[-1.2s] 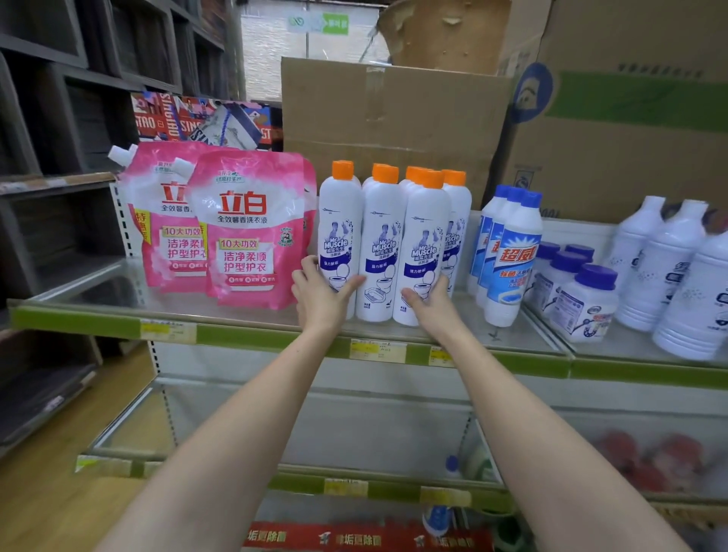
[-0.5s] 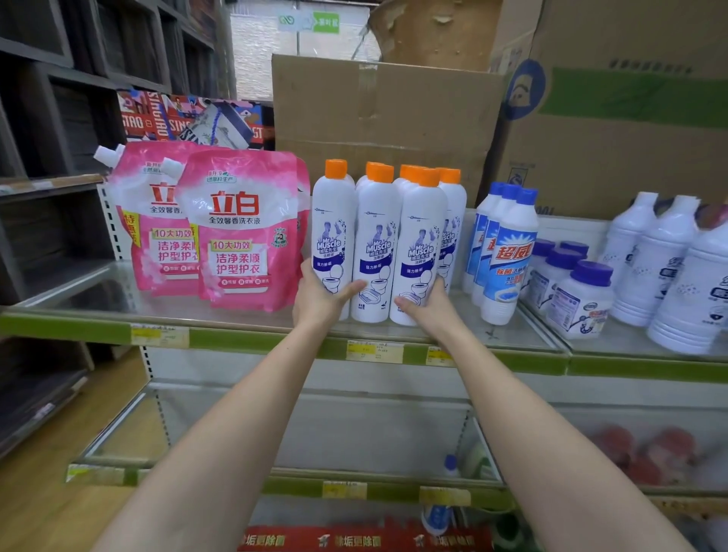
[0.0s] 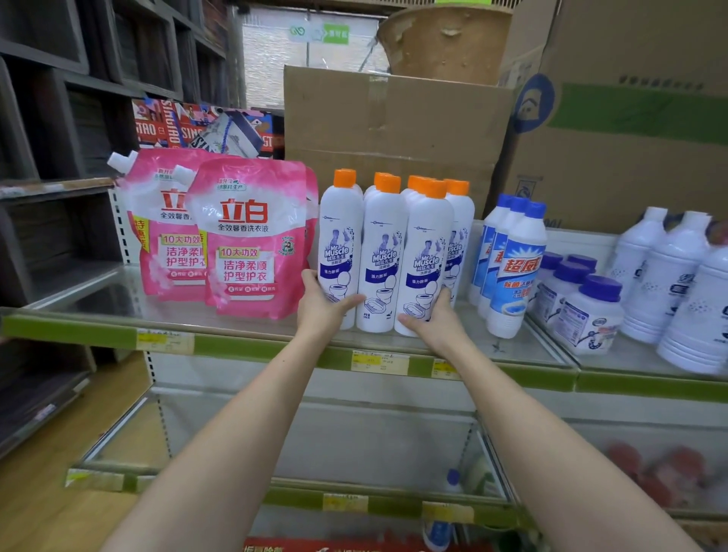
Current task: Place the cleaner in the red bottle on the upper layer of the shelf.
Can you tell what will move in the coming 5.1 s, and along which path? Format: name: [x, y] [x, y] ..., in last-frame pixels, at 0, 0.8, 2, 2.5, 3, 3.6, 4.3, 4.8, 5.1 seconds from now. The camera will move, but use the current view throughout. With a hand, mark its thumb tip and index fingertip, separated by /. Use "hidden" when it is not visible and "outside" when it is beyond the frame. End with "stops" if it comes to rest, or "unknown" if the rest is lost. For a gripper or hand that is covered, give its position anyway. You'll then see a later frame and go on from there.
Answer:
left hand: [364, 295]/[327, 280] [365, 261]/[330, 231] [381, 247]/[383, 173] [382, 246]/[382, 171] [380, 251]/[387, 173] [406, 225]/[402, 161] [518, 241]/[505, 221] [519, 251]/[511, 230] [568, 245]/[564, 244]
right hand: [400, 316]/[430, 286] [415, 276]/[441, 254] [409, 244]/[410, 181] [408, 248]/[408, 189] [420, 252]/[424, 184] [448, 240]/[450, 169] [536, 243]/[552, 224] [529, 249]/[542, 234] [595, 261]/[589, 254]

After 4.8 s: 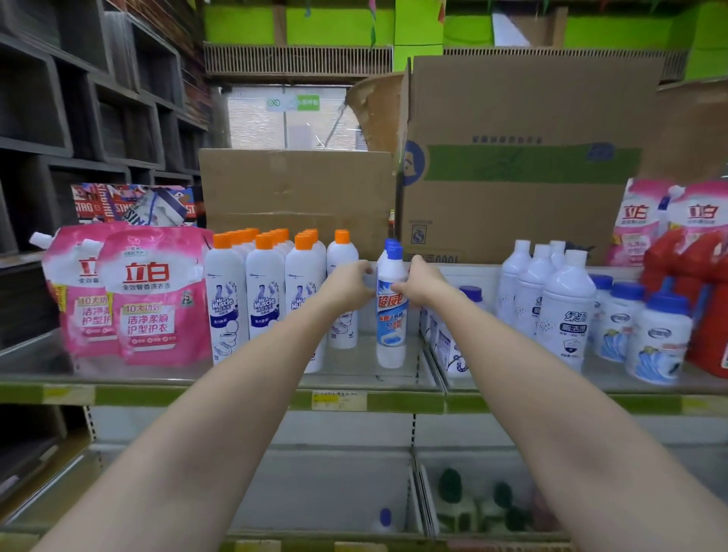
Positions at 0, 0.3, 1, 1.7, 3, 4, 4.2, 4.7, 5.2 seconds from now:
small white jar with purple cap: [454, 351] [454, 351] [468, 343] [498, 338] [484, 329] [484, 314] stops
white bottle with white cap: [565, 312] [565, 312] [565, 312] [565, 312] [565, 312] [570, 319] [584, 316] [578, 309] [573, 306]
left hand: [375, 290]/[373, 271] [412, 281]/[412, 280] [471, 341]/[463, 305] [499, 331]/[490, 303] [457, 316]/[461, 290] [585, 297]/[569, 275] [595, 296]/[576, 280] [594, 284]/[575, 261] [581, 287]/[575, 285]
right hand: [392, 286]/[408, 272] [450, 293]/[448, 287] [496, 329]/[486, 327] [496, 313]/[501, 312] [493, 331]/[476, 288] [586, 301]/[601, 279] [596, 299]/[609, 281] [593, 292]/[605, 280] [607, 290]/[595, 274]

